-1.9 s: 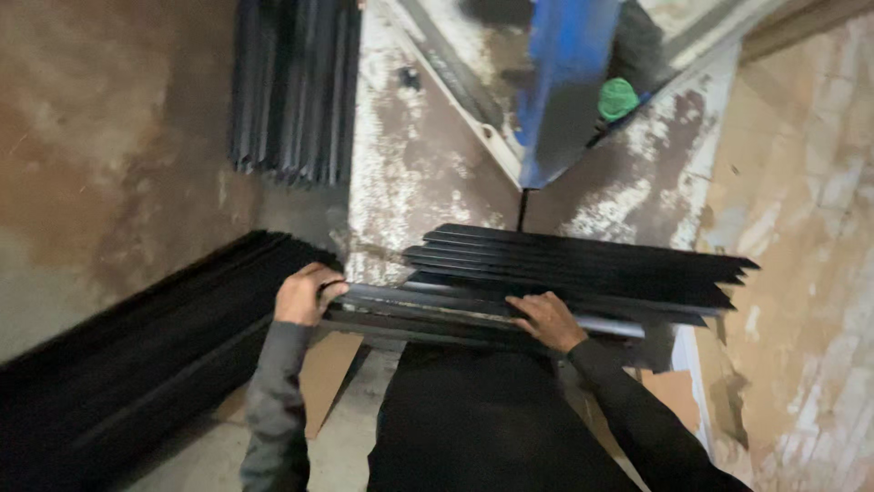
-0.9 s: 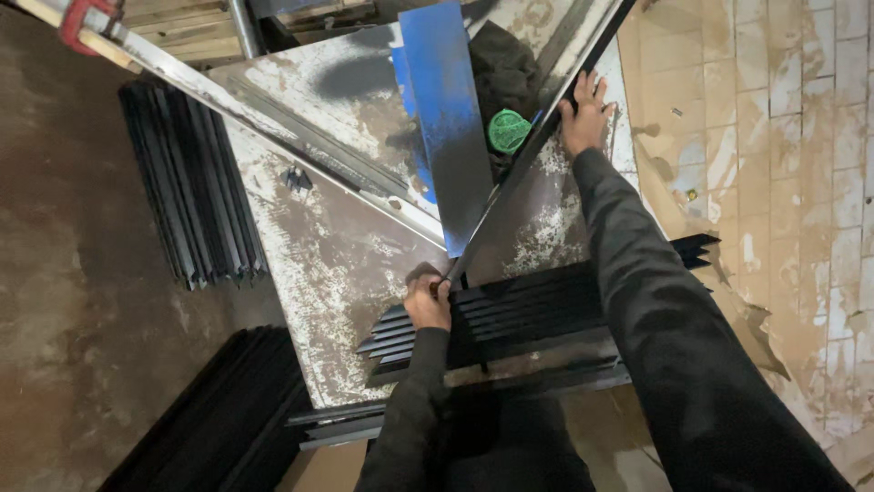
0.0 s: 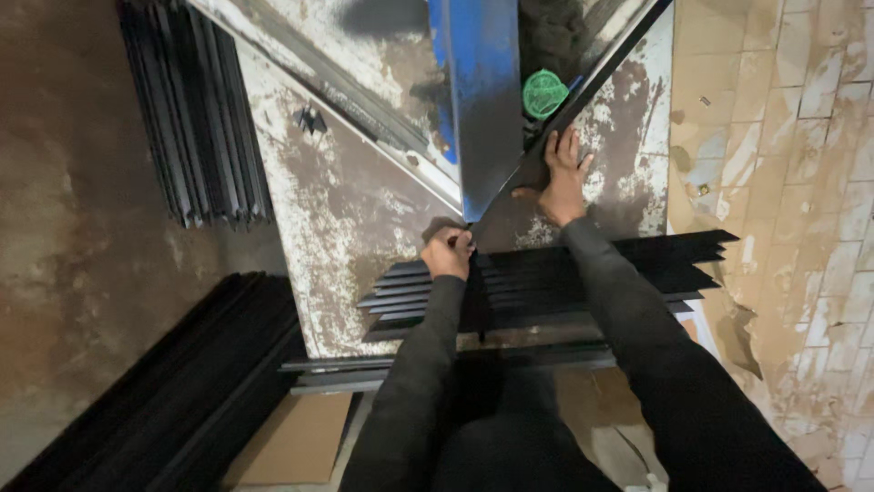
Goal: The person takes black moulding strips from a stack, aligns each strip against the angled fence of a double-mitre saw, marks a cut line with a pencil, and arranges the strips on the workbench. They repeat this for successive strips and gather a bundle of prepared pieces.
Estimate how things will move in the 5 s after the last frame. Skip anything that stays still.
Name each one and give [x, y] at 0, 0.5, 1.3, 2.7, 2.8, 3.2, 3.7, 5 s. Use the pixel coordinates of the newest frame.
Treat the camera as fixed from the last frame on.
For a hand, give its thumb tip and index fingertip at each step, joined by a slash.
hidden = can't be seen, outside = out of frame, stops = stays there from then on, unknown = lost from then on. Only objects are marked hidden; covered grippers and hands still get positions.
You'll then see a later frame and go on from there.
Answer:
black moulding strip: [574, 108] [580, 90] [600, 77] [576, 285] stops
black moulding strip: hidden hidden hidden hidden hidden [451, 441] [464, 478] [594, 159]
pencil: [455, 241] hidden hidden hidden hidden hidden hidden [463, 300]
left hand: [467, 233]/[466, 237] [308, 281]/[280, 282] [326, 302]/[305, 313] [271, 320]/[240, 305] [259, 358]/[239, 345] [320, 467]/[272, 443] outside [476, 292]/[470, 292]
right hand: [515, 195]/[559, 130] [510, 192]/[556, 127] [517, 218]/[560, 156] [456, 381]/[455, 360] [460, 404]/[460, 380] [496, 449]/[491, 429] [504, 474]/[491, 449] [622, 120]/[657, 84]

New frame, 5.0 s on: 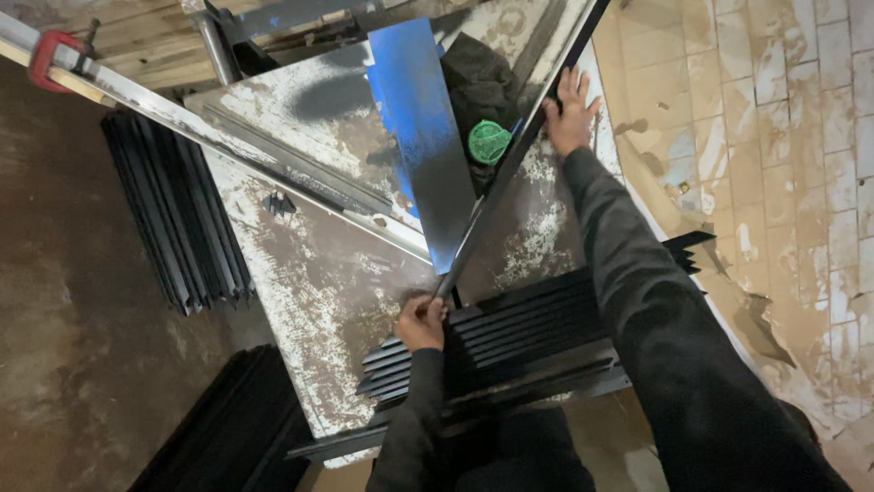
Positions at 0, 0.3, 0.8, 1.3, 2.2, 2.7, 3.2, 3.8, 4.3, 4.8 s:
black moulding strip: [526, 141] [531, 135] [525, 148] [522, 149] [540, 147] [567, 211] [556, 335] [556, 328] stops
black moulding strip: hidden hidden hidden hidden hidden hidden outside outside [501, 451] [550, 240]
pencil: [425, 309] [432, 290] [430, 295] hidden hidden hidden hidden hidden hidden [436, 390]
left hand: [436, 298]/[431, 299] [445, 281]/[442, 284] [440, 285]/[437, 289] [334, 330]/[305, 327] [318, 399]/[281, 401] [330, 432]/[332, 430] [322, 383]/[309, 371] outside outside [445, 384]/[439, 374]
right hand: [541, 96]/[564, 54] [547, 78]/[572, 37] [492, 206]/[520, 146] [473, 249]/[507, 178] [481, 290]/[516, 221] [520, 357]/[525, 320] [462, 436]/[458, 416] outside [580, 413]/[575, 411] [551, 223]/[584, 189]

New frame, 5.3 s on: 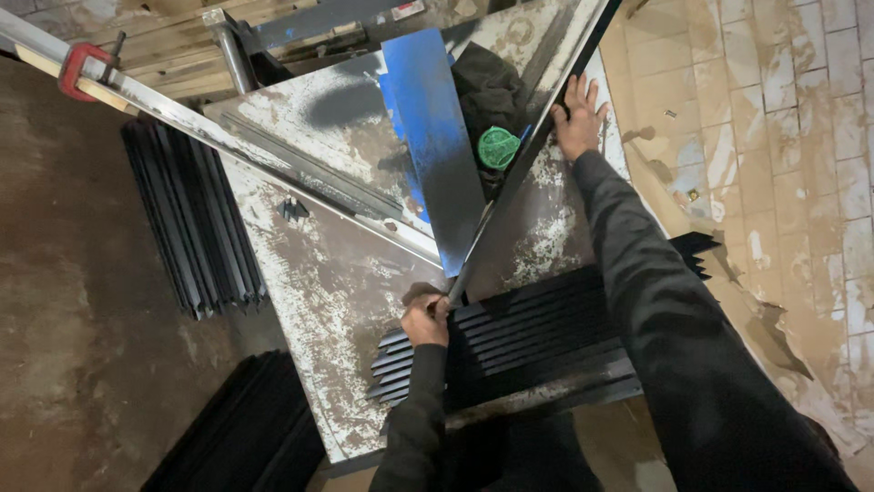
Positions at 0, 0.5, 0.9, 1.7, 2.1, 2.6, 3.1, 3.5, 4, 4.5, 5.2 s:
black moulding strip: [533, 146] [534, 145] [530, 152] [536, 147] [532, 156] [527, 151] [532, 156] [554, 212] [571, 253] [572, 327] [564, 401]
black moulding strip: [485, 426] [485, 426] [485, 426] [485, 426] [485, 426] [485, 426] [485, 426] [485, 426] [485, 426] [485, 426] [522, 477]
left hand: [445, 299]/[438, 299] [449, 292]/[444, 294] [445, 298]/[441, 300] [450, 298]/[444, 298] [447, 297]/[441, 296] [318, 357]/[292, 369] [319, 364]/[298, 377] [320, 438]/[304, 438] [491, 421]/[470, 401] [268, 435]/[273, 420] outside
right hand: [547, 101]/[570, 63] [549, 104]/[569, 65] [493, 233]/[526, 166] [491, 232]/[526, 161] [492, 237]/[529, 165] [492, 235]/[529, 161] [494, 243]/[529, 169] [511, 312]/[543, 238] [535, 339]/[544, 293] [515, 370]/[519, 360] [499, 449]/[495, 415]

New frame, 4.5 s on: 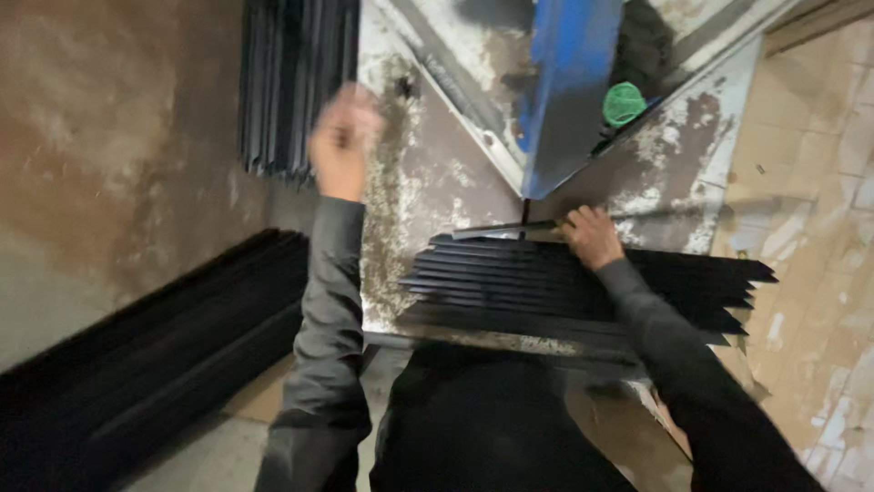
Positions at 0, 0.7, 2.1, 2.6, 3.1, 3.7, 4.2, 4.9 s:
black moulding strip: [628, 216] [594, 275] hidden hidden hidden hidden hidden hidden
black moulding strip: [512, 354] [508, 356] [639, 154] [641, 129] [639, 131] [639, 132] [647, 122] [659, 176]
pencil: hidden hidden [476, 236] [492, 231] [497, 228] hidden hidden hidden
left hand: [365, 128]/[369, 124] [358, 335]/[346, 327] [485, 233]/[480, 228] [505, 225]/[501, 227] [510, 222]/[508, 224] [424, 224]/[419, 211] [387, 237]/[341, 224] [377, 308]/[332, 293]
right hand: [559, 234]/[566, 227] [516, 293]/[524, 264] [691, 102]/[736, 91] [692, 81]/[729, 55] [654, 116]/[699, 81] [567, 199]/[621, 147] [569, 196]/[623, 144] [552, 272]/[604, 222]

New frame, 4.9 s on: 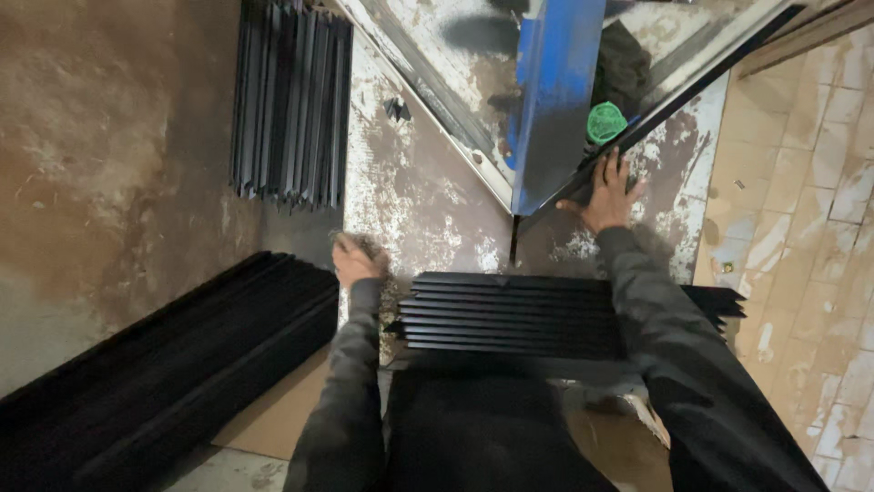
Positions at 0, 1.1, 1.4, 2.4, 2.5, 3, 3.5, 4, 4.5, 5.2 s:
black moulding strip: [655, 115] [617, 284] [612, 285] hidden hidden hidden hidden hidden hidden hidden
bundle of black moulding strips: [567, 320] [567, 320] [571, 301] [559, 270] [556, 271] [554, 270] [552, 274] [555, 276] [547, 271] [632, 124]
left hand: [384, 252]/[338, 234] [359, 223]/[351, 212] [364, 323]/[358, 318] [580, 329]/[546, 343] [581, 325]/[556, 329] [577, 322]/[554, 329] [583, 320]/[550, 319] [586, 318]/[568, 316] [589, 315]/[568, 311] [802, 375]/[705, 301]
right hand: [557, 209]/[606, 157] [520, 285]/[525, 268] [539, 334]/[558, 275] [579, 342]/[574, 281] [578, 349]/[572, 287] [589, 366]/[569, 290] [586, 360]/[570, 294] [580, 358]/[568, 304] [577, 357]/[569, 307] [696, 354]/[801, 295]

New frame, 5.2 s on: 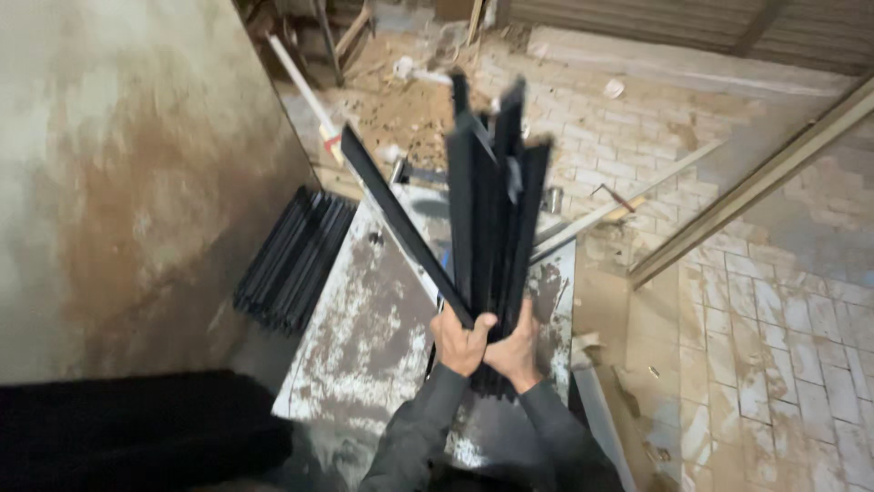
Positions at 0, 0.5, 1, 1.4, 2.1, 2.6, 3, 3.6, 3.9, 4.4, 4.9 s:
bundle of black moulding strips: [489, 260] [488, 331] [490, 343] [505, 335] [488, 341] [483, 307] [367, 321] [248, 344] [274, 306] [262, 293] [291, 279]
left hand: [497, 313]/[465, 288] [494, 367]/[469, 337] [497, 378]/[471, 347] [525, 376]/[482, 325] [515, 371]/[483, 334] [503, 360]/[468, 326] [382, 322]/[367, 324] [268, 357]/[257, 349] [275, 353]/[271, 327] [273, 351]/[257, 342] [260, 314]/[264, 308]
right hand: [469, 326]/[508, 289] [463, 370]/[494, 341] [475, 383]/[487, 352] [481, 375]/[498, 344] [477, 378]/[486, 354] [462, 386]/[467, 364] [367, 378]/[378, 331] [246, 398]/[268, 352] [263, 346]/[285, 319] [247, 304]/[281, 296] [272, 283]/[308, 289]

